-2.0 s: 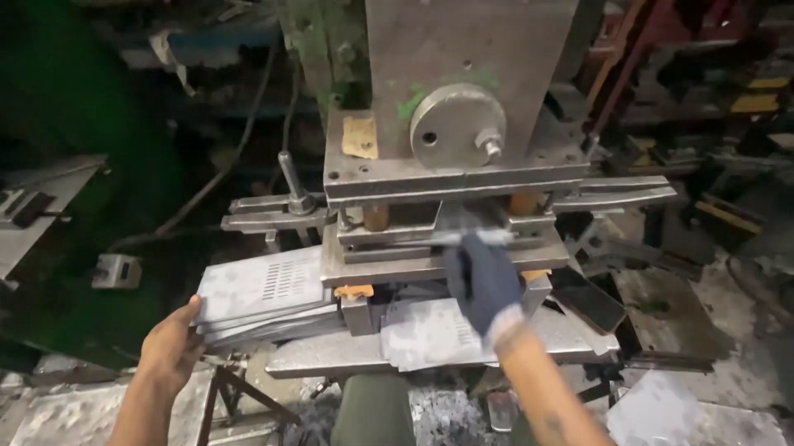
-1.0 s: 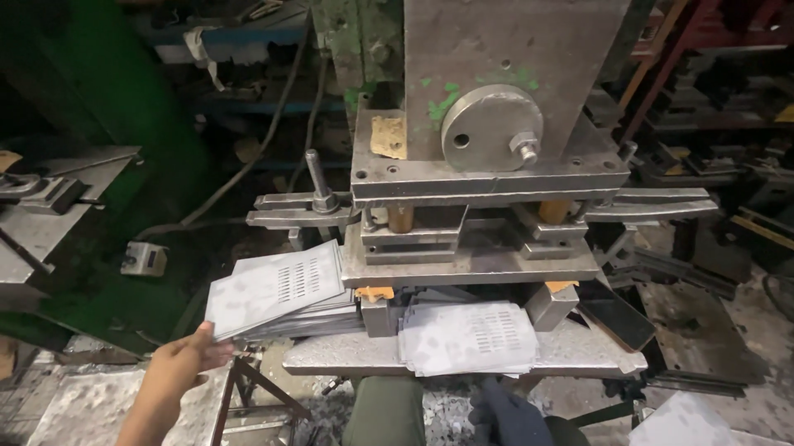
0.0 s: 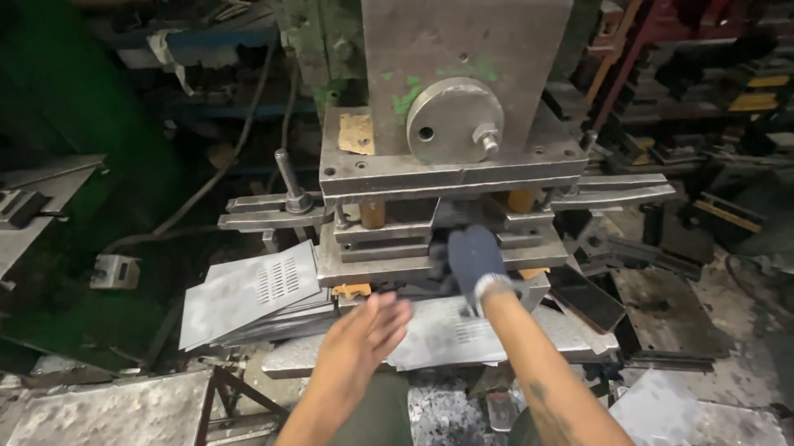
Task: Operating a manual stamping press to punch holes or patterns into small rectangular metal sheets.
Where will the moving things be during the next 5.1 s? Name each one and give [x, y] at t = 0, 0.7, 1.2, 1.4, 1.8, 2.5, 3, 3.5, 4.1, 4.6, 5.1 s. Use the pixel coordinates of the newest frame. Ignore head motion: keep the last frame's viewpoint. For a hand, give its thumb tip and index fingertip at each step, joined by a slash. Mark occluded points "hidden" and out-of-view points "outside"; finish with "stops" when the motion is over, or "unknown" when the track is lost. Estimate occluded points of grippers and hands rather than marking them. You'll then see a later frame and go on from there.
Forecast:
slotted metal sheet: [464, 217] [463, 214] [458, 223] [455, 240] [450, 274] [443, 331] [443, 331] [443, 331] [443, 331] [443, 331] hidden
slotted metal sheet: [251, 295] [251, 295] [249, 296] [250, 299] [227, 310] [303, 296] [464, 217] [468, 212] [460, 223] [441, 238] [433, 340]
slotted metal sheet: hidden hidden hidden hidden hidden [238, 305] [238, 305] [238, 305] [221, 309] [212, 315] [409, 297]
left hand: [368, 302]/[393, 300] [169, 347]/[192, 353] [169, 349]/[179, 349] [171, 352]/[178, 352] [122, 367]/[134, 367] [204, 348]/[222, 345] [374, 280]/[390, 276] [183, 395]/[203, 382] [159, 361]/[165, 363] [134, 374]/[151, 369] [312, 332]/[327, 330]
right hand: [456, 235]/[454, 249] [461, 234]/[466, 244] [463, 234]/[466, 243] [461, 235]/[460, 241] [481, 300]/[472, 323] [444, 368]/[435, 380] [451, 240]/[452, 242] [463, 227]/[465, 239] [458, 231]/[455, 244] [452, 256]/[460, 264] [466, 364]/[464, 377]

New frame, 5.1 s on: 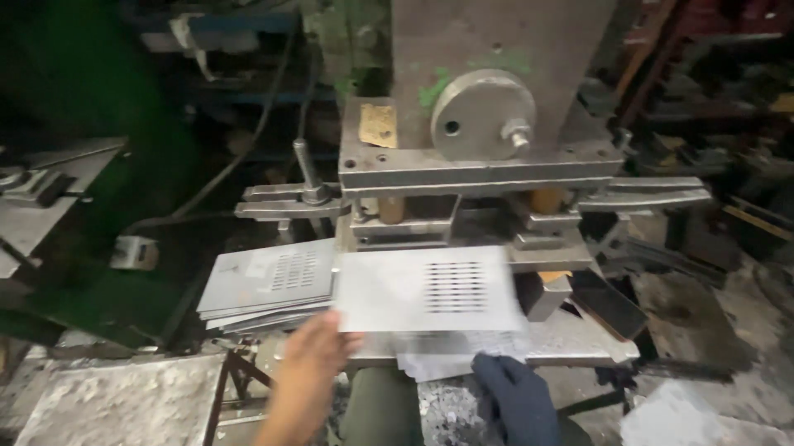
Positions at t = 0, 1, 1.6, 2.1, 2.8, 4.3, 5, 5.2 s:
slotted metal sheet: [427, 290] [479, 215] [484, 208] [484, 212] [465, 253] [463, 332] stops
slotted metal sheet: [269, 276] [269, 276] [269, 276] [269, 276] [269, 276] [195, 309] [491, 207] [491, 204]
left hand: [330, 320]/[344, 318] [238, 279]/[235, 283] [237, 279]/[232, 282] [235, 282]/[233, 282] [208, 288]/[218, 286] [86, 350]/[112, 351] [379, 297]/[403, 297] [309, 354]/[324, 355]
right hand: [481, 361]/[479, 374] [469, 233]/[458, 249] [480, 226]/[474, 245] [479, 237]/[485, 241] [474, 288]/[478, 301] [461, 378]/[452, 384] [478, 230]/[482, 239] [494, 222]/[492, 238]

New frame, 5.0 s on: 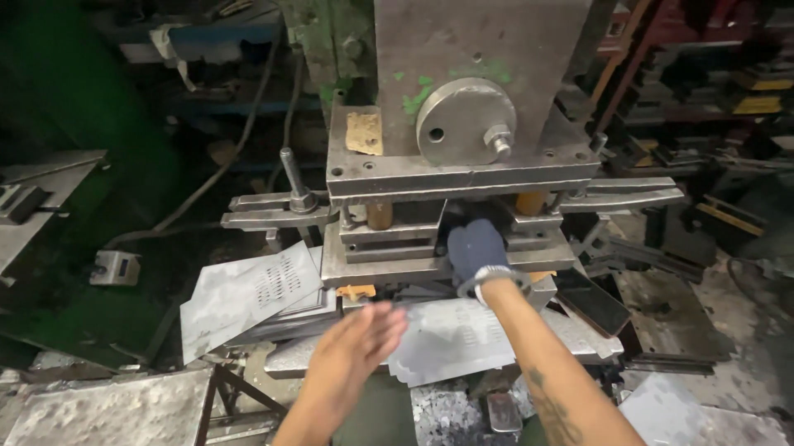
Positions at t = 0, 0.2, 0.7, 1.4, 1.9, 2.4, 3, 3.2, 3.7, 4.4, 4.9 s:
slotted metal sheet: [469, 214] [469, 211] [468, 213] [457, 221] [451, 329] [440, 339] stops
slotted metal sheet: [251, 299] [251, 299] [251, 293] [244, 302] [261, 319] [467, 266] [467, 214] [465, 215] [466, 214] [460, 226] [452, 283]
slotted metal sheet: hidden hidden hidden hidden [256, 282] [256, 282] [256, 282] [256, 282] [256, 282] [256, 285] [207, 293]
left hand: [362, 308]/[387, 306] [294, 369]/[310, 369] [179, 349]/[196, 350] [171, 364]/[182, 360] [175, 369]/[194, 364] [299, 285]/[306, 279] [213, 310]/[207, 316] [214, 314]/[209, 320] [202, 314]/[203, 317] [181, 316]/[188, 320] [124, 326]/[138, 329]
right hand: [458, 237]/[462, 245] [473, 228]/[472, 244] [465, 238]/[470, 248] [468, 226]/[463, 227] [486, 351]/[472, 371] [477, 292]/[470, 295] [454, 244]/[458, 244] [460, 239]/[463, 248] [460, 234]/[460, 248] [460, 249]/[459, 251] [469, 325]/[465, 335]

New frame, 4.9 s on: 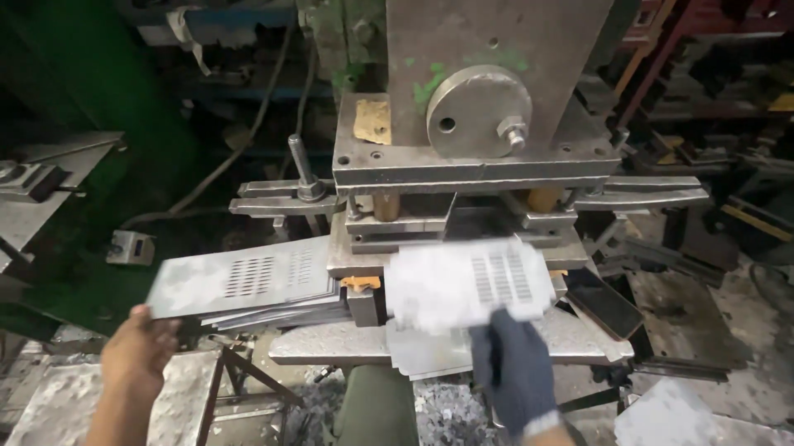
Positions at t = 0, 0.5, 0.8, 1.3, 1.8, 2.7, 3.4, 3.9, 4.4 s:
slotted metal sheet: [469, 282] [460, 339] [460, 339] [460, 339] [460, 339] [460, 339] hidden hidden hidden
slotted metal sheet: [223, 282] [384, 299] [477, 242] [492, 209] [489, 211] [476, 229] [460, 337] stops
slotted metal sheet: [303, 268] [303, 268] [303, 268] [303, 268] [303, 268] [267, 280] [475, 277] [504, 247] [475, 251]
slotted metal sheet: hidden hidden hidden hidden hidden hidden [253, 284] [231, 296] [290, 274]
left hand: [144, 309]/[157, 312] [279, 317]/[298, 321] [387, 268]/[410, 271] [197, 281]/[189, 281] [217, 297]/[218, 295] [188, 315]/[199, 316] [377, 300]/[390, 301] [176, 282]/[158, 302] [237, 290]/[221, 283]
right hand: [483, 323]/[478, 332] [480, 349]/[468, 366] [478, 259]/[459, 268] [486, 235]/[491, 241] [480, 230]/[482, 246] [476, 258]/[475, 263] [484, 338]/[478, 340] [469, 259]/[450, 267] [504, 263]/[486, 276]

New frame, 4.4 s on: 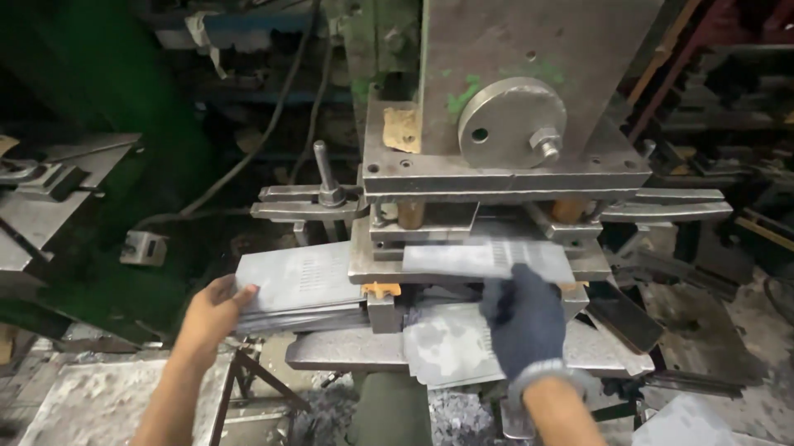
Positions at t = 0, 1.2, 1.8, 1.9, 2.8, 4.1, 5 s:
slotted metal sheet: [486, 259] [502, 218] [501, 221] [499, 218] [495, 219] [480, 345] [480, 345]
slotted metal sheet: [298, 278] [290, 280] [290, 280] [290, 280] [277, 276] [493, 215] [495, 223]
left hand: [244, 292]/[228, 284] [247, 290]/[234, 283] [241, 291]/[229, 282] [240, 291]/[227, 283] [216, 293]/[219, 297] [358, 283]/[378, 284] [212, 296]/[218, 305]
right hand: [515, 272]/[497, 284] [480, 235]/[479, 250] [478, 240]/[475, 257] [477, 241]/[480, 252] [486, 230]/[478, 230] [478, 236]/[482, 244] [487, 230]/[478, 235]

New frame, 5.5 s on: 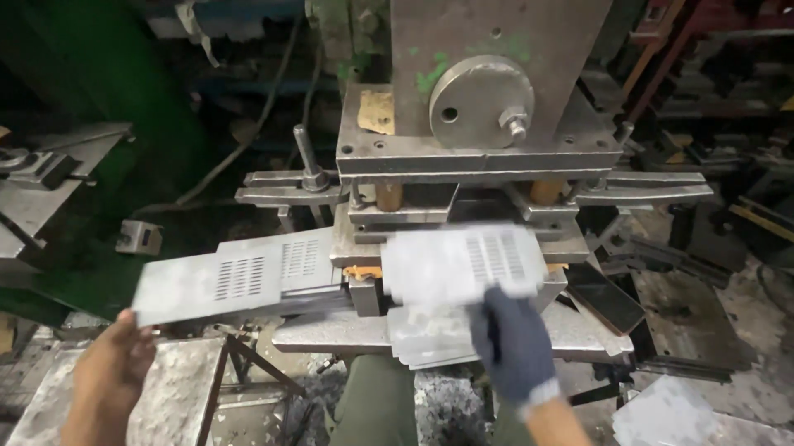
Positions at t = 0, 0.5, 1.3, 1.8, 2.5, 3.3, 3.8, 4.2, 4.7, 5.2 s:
slotted metal sheet: [463, 264] [458, 333] [458, 333] [458, 333] [458, 333] hidden hidden hidden hidden hidden
slotted metal sheet: [208, 284] [447, 278] [479, 200] [481, 202] [479, 213] [461, 326] [451, 332] stops
slotted metal sheet: [292, 258] [292, 258] [292, 258] [292, 258] [275, 273] [336, 294] [505, 226] [489, 241] [494, 216] [488, 205]
left hand: [127, 315]/[142, 321] [346, 295]/[361, 298] [380, 300]/[398, 296] [192, 294]/[186, 297] [210, 316]/[229, 326] [230, 321]/[252, 318] [382, 276]/[404, 273] [239, 375]/[257, 367] [221, 323]/[229, 320] [208, 322]/[217, 321]
right hand: [486, 298]/[479, 320] [469, 337]/[459, 360] [471, 220]/[474, 233] [476, 224]/[480, 236] [468, 233]/[470, 232] [486, 346]/[471, 366] [464, 223]/[444, 235] [490, 251]/[463, 267] [481, 238]/[470, 248] [492, 222]/[491, 229]

